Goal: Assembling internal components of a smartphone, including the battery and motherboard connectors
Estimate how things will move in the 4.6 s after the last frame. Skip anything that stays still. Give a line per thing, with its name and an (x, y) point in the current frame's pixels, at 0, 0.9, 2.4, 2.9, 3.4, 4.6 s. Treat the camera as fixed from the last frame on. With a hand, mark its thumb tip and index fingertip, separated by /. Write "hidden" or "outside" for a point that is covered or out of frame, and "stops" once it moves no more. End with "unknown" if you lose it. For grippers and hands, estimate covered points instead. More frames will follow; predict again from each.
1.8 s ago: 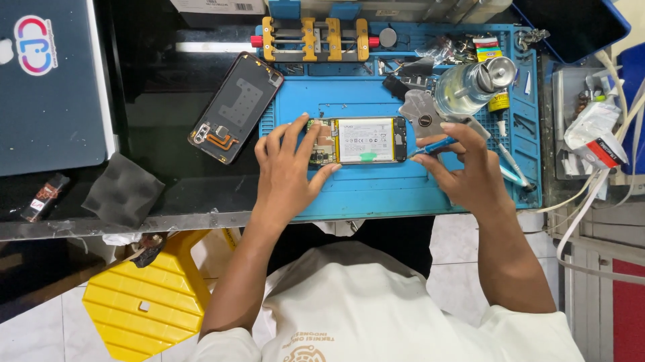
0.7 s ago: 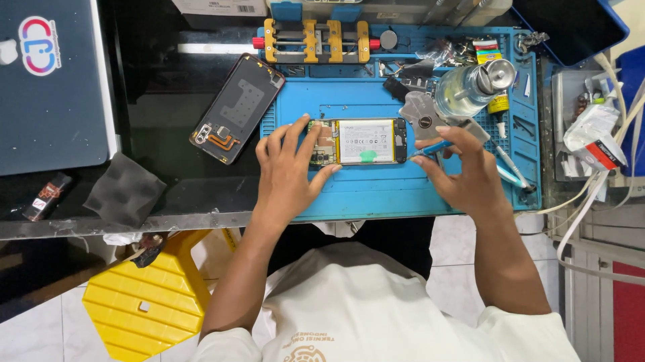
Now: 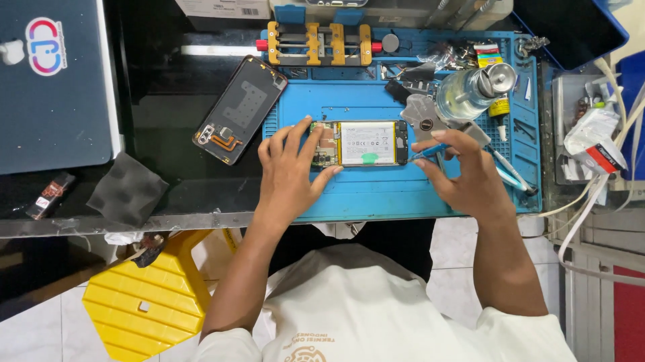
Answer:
blue precision screwdriver: (432, 150) (432, 149) (436, 148) (434, 148) (439, 144) (449, 128)
right hand: (415, 158)/(436, 133) (414, 158)/(440, 134) (417, 157)/(444, 130) (415, 160)/(444, 131) (417, 157)/(448, 125) (426, 139)/(478, 102)

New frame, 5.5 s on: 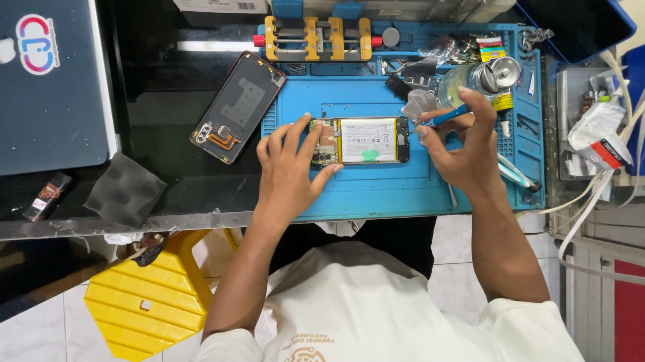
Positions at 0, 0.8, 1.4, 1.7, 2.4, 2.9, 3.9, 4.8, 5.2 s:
blue precision screwdriver: (443, 118) (433, 115) (445, 126) (431, 129) (434, 126) (399, 66) (428, 81) (526, 91) (496, 94)
right hand: (423, 128)/(464, 90) (418, 127)/(447, 89) (423, 136)/(465, 97) (415, 138)/(435, 104) (419, 136)/(441, 101) (379, 79)/(422, 16) (423, 93)/(414, 69) (509, 71)/(527, 48) (458, 96)/(512, 42)

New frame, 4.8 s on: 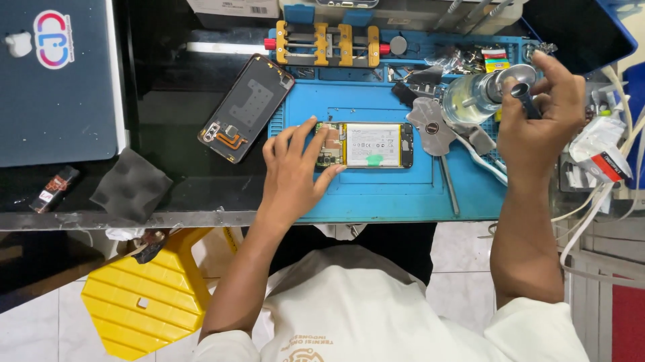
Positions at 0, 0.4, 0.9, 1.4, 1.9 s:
blue precision screwdriver: (528, 103) (499, 104) (520, 88) (466, 72) (316, 71)
clear bottle with metal pump cap: (480, 98) (478, 98) (481, 82) (426, 73) (293, 78)
dark phone back cover: (247, 109) (247, 109) (247, 109) (245, 106) (208, 109)
left hand: (342, 167)/(324, 131) (341, 168)/(325, 131) (341, 169)/(324, 131) (257, 136)/(242, 114) (235, 128)/(198, 119)
right hand: (512, 83)/(530, 61) (462, 105)/(516, 54) (468, 84)/(511, 58) (413, 79)/(453, 40) (276, 90)/(295, 41)

